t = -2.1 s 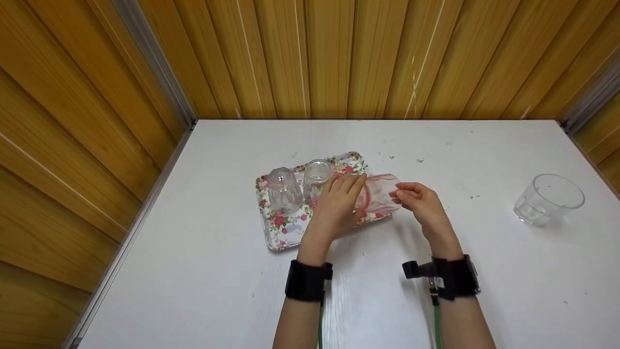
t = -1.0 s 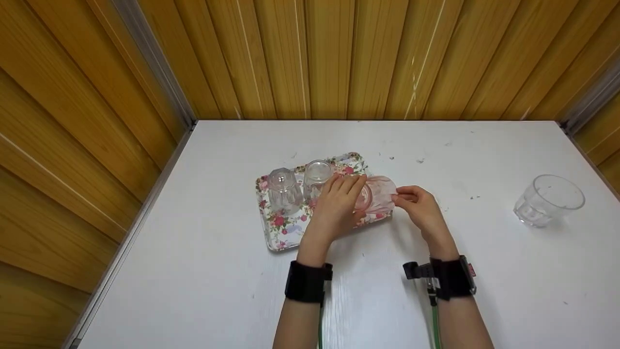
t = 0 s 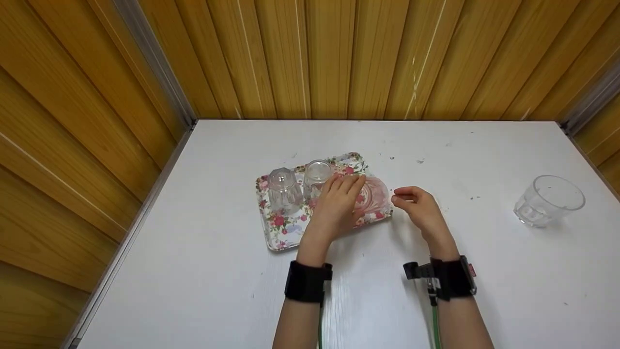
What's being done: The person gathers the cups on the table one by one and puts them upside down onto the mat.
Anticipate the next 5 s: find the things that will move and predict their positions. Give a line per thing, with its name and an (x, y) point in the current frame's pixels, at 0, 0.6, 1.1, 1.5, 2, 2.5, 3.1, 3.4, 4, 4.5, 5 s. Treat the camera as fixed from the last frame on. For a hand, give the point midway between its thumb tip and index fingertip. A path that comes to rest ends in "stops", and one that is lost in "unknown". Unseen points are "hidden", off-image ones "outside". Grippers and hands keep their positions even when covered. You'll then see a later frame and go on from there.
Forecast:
pink translucent cup: (367, 195) (363, 194) (358, 194) (354, 193) (352, 194) stops
clear faceted cup: (546, 202) (546, 202) (546, 202) (546, 202) (546, 202) (546, 202) (546, 202) (546, 202) (549, 204) (534, 206) (530, 206)
right hand: (400, 198) (420, 193) (458, 191) (477, 190) (505, 193) (520, 198) (519, 203) (529, 202) (538, 209) (539, 214) (536, 215)

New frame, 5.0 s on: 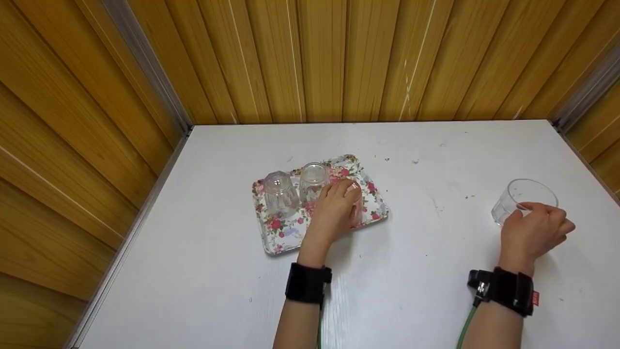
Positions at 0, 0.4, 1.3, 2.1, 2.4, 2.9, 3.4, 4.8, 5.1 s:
pink translucent cup: (347, 199) (347, 197) (353, 188) stops
clear faceted cup: (523, 204) (520, 203) (518, 203) (495, 202) (490, 202) (477, 201) (460, 199) (396, 201) (386, 202)
left hand: (360, 201) (362, 199) (363, 206) (363, 209) (363, 210) (364, 210) (364, 210) (372, 207) (375, 206)
right hand: (530, 212) (525, 210) (522, 208) (511, 198) (508, 196) (497, 193) (479, 190) (412, 191) (400, 192)

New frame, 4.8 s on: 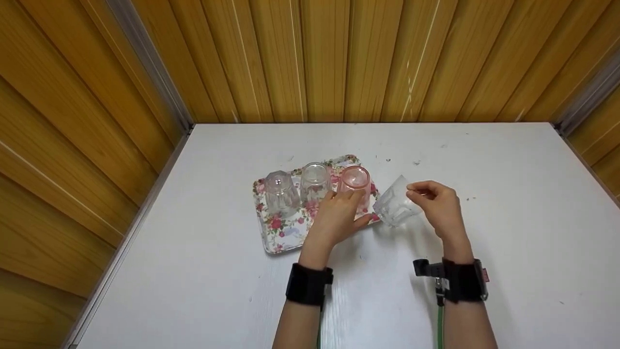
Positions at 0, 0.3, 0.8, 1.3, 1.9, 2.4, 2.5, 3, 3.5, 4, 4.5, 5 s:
clear faceted cup: (397, 203) (387, 203) (383, 200) (381, 196) (379, 198) (379, 201) (379, 201) (381, 205) (378, 208) (374, 208) (368, 207) (363, 204)
right hand: (414, 192) (401, 193) (402, 191) (403, 189) (401, 190) (402, 196) (402, 197) (405, 200) (401, 204) (397, 207) (390, 210) (383, 214)

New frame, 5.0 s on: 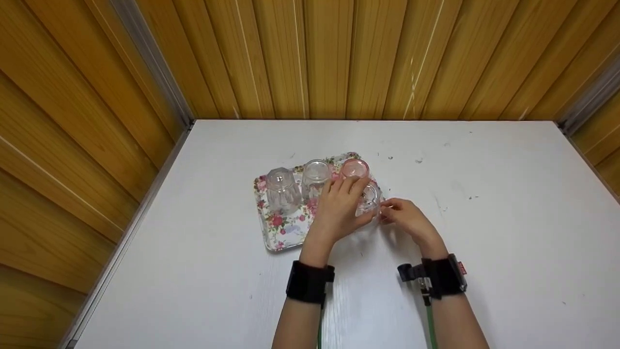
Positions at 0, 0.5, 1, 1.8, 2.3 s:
clear faceted cup: (365, 202) (360, 199) (353, 199) (349, 199) (348, 198)
left hand: (377, 199) (372, 197) (369, 197) (364, 197) (362, 195)

